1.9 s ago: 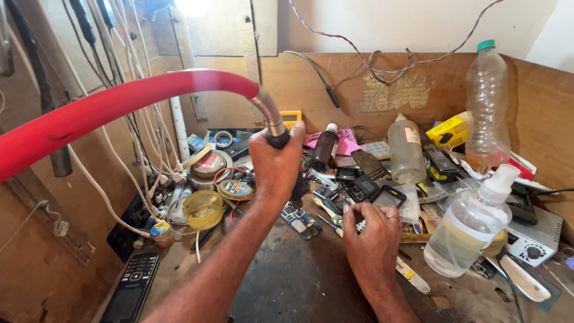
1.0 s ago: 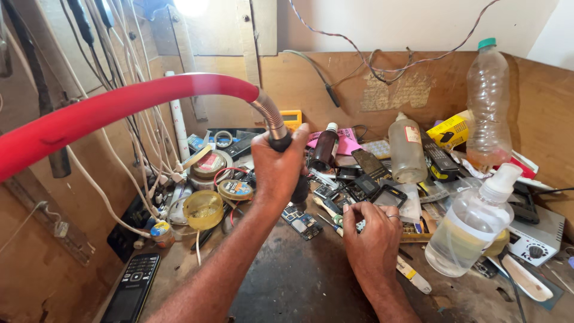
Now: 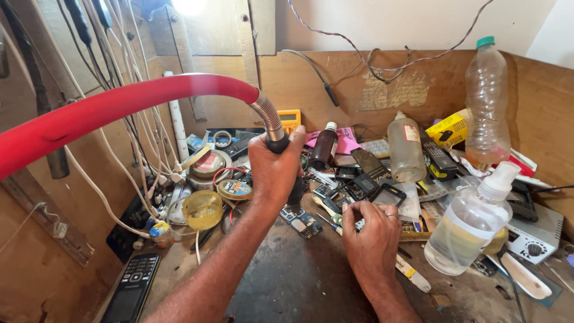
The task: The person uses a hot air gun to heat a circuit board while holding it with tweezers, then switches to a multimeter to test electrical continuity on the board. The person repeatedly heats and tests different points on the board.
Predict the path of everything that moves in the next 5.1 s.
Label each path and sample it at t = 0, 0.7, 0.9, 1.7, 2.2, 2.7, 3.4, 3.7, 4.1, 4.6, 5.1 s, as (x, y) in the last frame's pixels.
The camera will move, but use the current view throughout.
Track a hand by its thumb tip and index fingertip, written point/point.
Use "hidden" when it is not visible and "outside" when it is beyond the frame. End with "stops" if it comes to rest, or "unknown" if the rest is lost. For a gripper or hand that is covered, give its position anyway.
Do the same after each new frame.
left hand: (305, 129)/(301, 154) (307, 128)/(304, 148) (304, 126)/(302, 150) (308, 128)/(304, 151) (304, 125)/(303, 148) (307, 127)/(304, 151) (304, 123)/(302, 147) (306, 126)/(302, 150) (298, 124)/(300, 146) (307, 130)/(305, 151) (293, 126)/(293, 149)

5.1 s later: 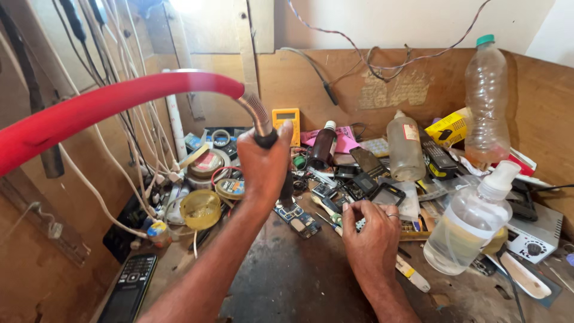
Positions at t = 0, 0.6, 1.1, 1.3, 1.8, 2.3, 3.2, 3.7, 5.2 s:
hot air gun with red hose: (271, 152) (265, 148) (282, 149) (274, 150) (273, 149) (277, 152) (268, 153) (246, 161) (246, 164)
left hand: (292, 125)/(292, 148) (284, 118)/(284, 143) (301, 124)/(299, 146) (298, 125)/(294, 148) (294, 123)/(292, 147) (298, 125)/(293, 150) (290, 122)/(288, 145) (270, 130)/(263, 155) (269, 133)/(262, 159)
right hand: (344, 207)/(352, 212) (345, 206)/(352, 211) (344, 205)/(351, 214) (345, 206)/(352, 211) (345, 207)/(353, 214) (344, 208)/(350, 213) (345, 207)/(352, 213) (387, 231)/(388, 228) (348, 173)/(350, 172)

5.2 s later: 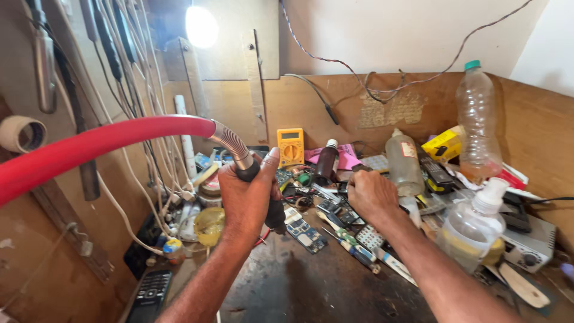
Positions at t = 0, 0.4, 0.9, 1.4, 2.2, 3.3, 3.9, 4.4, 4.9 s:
hot air gun with red hose: (256, 182) (246, 183) (250, 186) (249, 189) (248, 190) (251, 193) (257, 184) (273, 168) (284, 163)
black phone front frame: hidden hidden (400, 210) hidden hidden (409, 221) stops
blue-handled screwdriver: (355, 253) (355, 253) (355, 253) (355, 253) (355, 253) (359, 224) hidden hidden hidden
white and green cleaning brush: (343, 234) (343, 234) (343, 234) (343, 234) (343, 234) (351, 216) stops
left hand: (276, 153)/(270, 177) (266, 150)/(258, 174) (271, 155)/(265, 178) (269, 159)/(262, 183) (268, 160)/(261, 183) (271, 163)/(264, 188) (275, 153)/(269, 177) (291, 139)/(287, 162) (304, 136)/(302, 158)
right hand: (350, 188)/(351, 187) (351, 184)/(349, 184) (358, 197)/(361, 190) (355, 212)/(361, 203) (356, 175)/(361, 172) (357, 231)/(377, 218) (341, 222)/(339, 204) (337, 230)/(340, 216) (334, 229)/(336, 221)

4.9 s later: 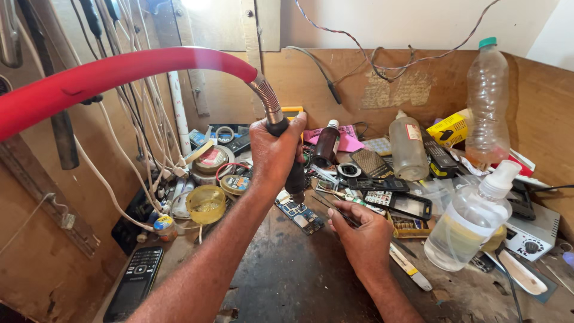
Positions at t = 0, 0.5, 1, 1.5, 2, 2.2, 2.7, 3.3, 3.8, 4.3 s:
metal tweezers: (337, 211) (333, 219) (331, 220) (328, 219) (327, 220) (328, 220) (328, 220) (328, 220) (328, 219) (336, 214)
right hand: (332, 212)/(333, 203) (331, 218)/(334, 217) (329, 220)/(330, 215) (327, 220)/(329, 214) (325, 220)/(327, 216) (326, 221)/(327, 216) (326, 219)/(328, 214) (325, 219)/(327, 214) (326, 218)/(328, 213) (332, 212)/(336, 208)

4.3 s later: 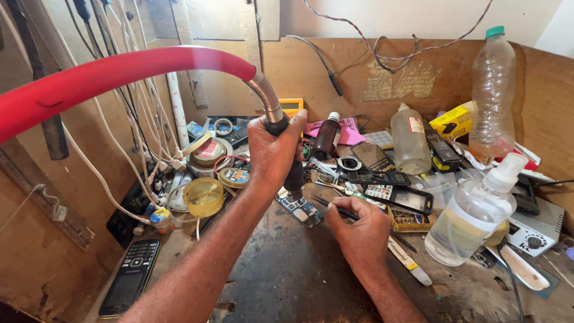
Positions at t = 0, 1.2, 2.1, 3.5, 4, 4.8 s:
hot air gun with red hose: (282, 138) (282, 140) (282, 137) (295, 183) (288, 208) hidden
left hand: (305, 113)/(299, 135) (304, 116)/(303, 135) (304, 111)/(302, 133) (312, 169)/(300, 158) (305, 252)/(275, 207) (82, 257)/(72, 247)
right hand: (332, 206)/(335, 201) (335, 205)/(339, 202) (334, 206)/(338, 202) (340, 191)/(311, 209) (294, 192)/(289, 206) (269, 203)/(266, 172)

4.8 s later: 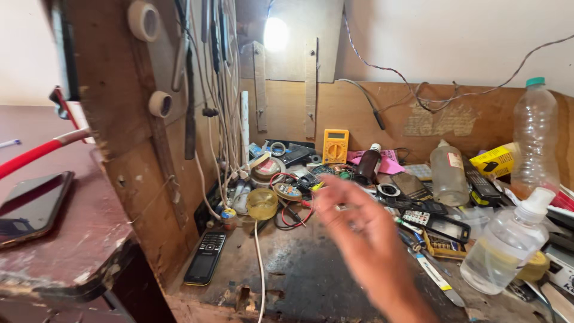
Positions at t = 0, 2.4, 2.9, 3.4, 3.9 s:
round tin lid with blue label: (287, 191) (287, 191) (283, 185) (280, 180) hidden
left hand: (163, 241)/(154, 233) (235, 234)/(224, 198) (300, 213)/(292, 194) (288, 205)/(278, 170) (284, 208)/(290, 195)
right hand: (320, 210)/(318, 187) (361, 207)/(381, 190) (366, 214)/(380, 198) (367, 215)/(382, 199) (366, 216)/(378, 203)

